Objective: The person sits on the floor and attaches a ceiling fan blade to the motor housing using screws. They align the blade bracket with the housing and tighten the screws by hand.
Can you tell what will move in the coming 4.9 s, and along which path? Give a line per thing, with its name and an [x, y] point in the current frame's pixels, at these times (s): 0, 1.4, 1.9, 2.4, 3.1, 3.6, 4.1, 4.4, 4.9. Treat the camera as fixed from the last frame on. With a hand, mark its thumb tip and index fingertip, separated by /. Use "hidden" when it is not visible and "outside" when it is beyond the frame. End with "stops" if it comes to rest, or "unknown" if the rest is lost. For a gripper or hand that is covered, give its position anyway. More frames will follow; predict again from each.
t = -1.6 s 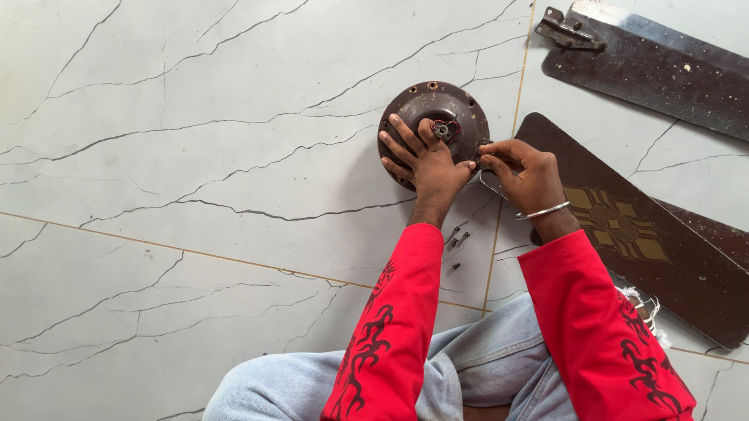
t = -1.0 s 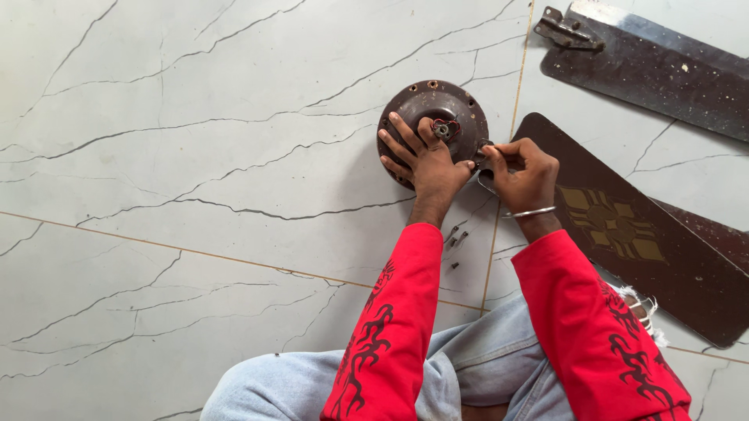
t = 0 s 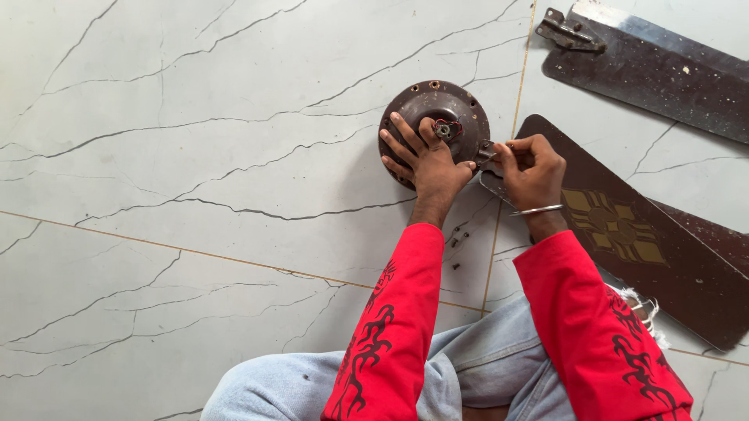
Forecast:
brown fan blade with gold emblem: [618, 232] [616, 246] [616, 248] [618, 248] [628, 223] stops
thin metal screwdriver bit: [493, 154] [529, 152] [531, 150] [519, 149] [499, 150] [489, 157] [486, 158] [481, 161] [485, 155]
right hand: [499, 142]/[508, 147] [544, 131]/[531, 122] [533, 134]/[533, 122] [518, 138]/[518, 131] [504, 148]/[513, 141] [488, 159]/[498, 156] [489, 163]/[495, 156] [481, 170]/[483, 162] [483, 157]/[494, 151]

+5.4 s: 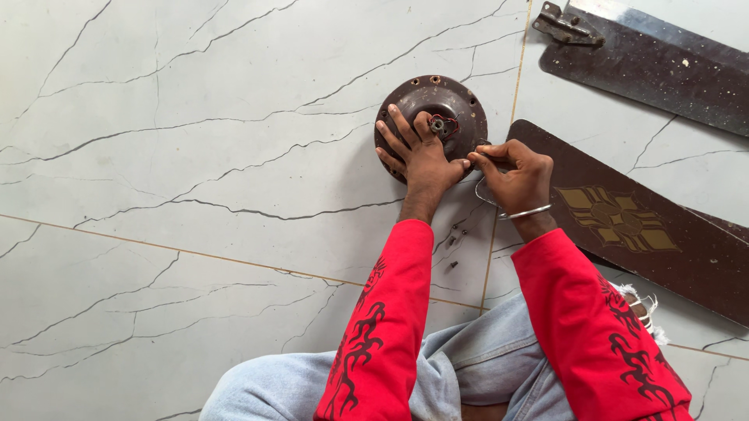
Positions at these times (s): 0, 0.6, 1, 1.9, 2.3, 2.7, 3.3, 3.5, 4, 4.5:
thin metal screwdriver bit: [476, 153] [478, 149] [480, 151] [498, 139] [493, 144] [491, 144] [494, 141] [491, 144] stops
right hand: [474, 154]/[484, 150] [476, 151]/[483, 142] [478, 152]/[483, 143] [504, 131]/[511, 119] [495, 136]/[501, 124] [493, 138]/[500, 126] [497, 136]/[505, 122] [494, 138]/[501, 126] [490, 142]/[496, 131] [491, 143]/[496, 131]

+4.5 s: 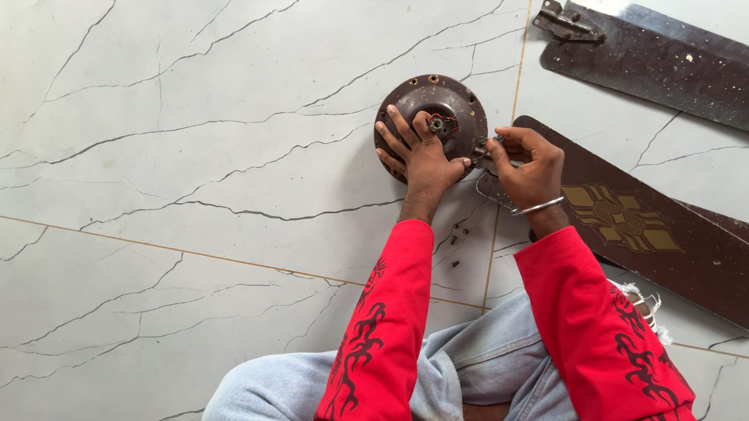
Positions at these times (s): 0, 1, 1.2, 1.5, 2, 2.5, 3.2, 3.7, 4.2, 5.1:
right hand: [492, 142]/[498, 131] [492, 140]/[498, 130] [489, 143]/[494, 131] [484, 145]/[492, 136] [478, 151]/[491, 148] [478, 152]/[489, 146] [483, 151]/[480, 141] [477, 149]/[480, 142] [487, 141]/[492, 137] [477, 153]/[479, 143]

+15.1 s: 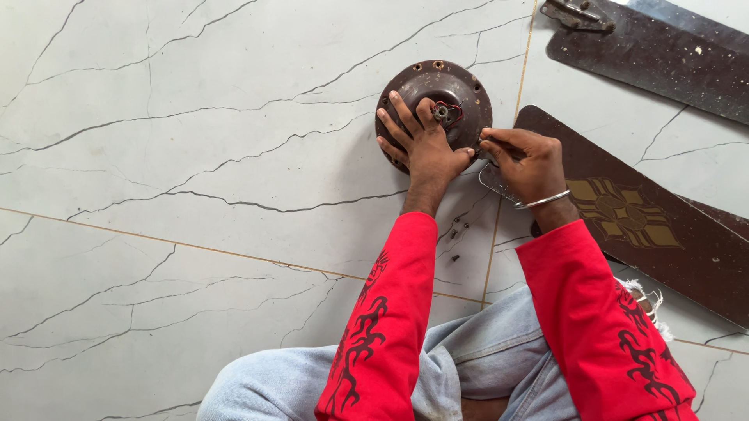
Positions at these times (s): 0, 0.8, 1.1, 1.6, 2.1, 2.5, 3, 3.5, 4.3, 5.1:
thin metal screwdriver bit: [483, 140] [481, 141] [480, 140] [478, 143] [482, 136] [483, 137] [507, 130] [502, 134] [498, 135] [487, 134]
right hand: [483, 144]/[486, 131] [481, 142]/[486, 132] [481, 142]/[486, 133] [478, 144]/[482, 137] [482, 139]/[484, 127] [483, 138]/[489, 132] [508, 122]/[517, 120] [502, 126]/[509, 124] [499, 127]/[506, 124] [490, 137]/[490, 123]

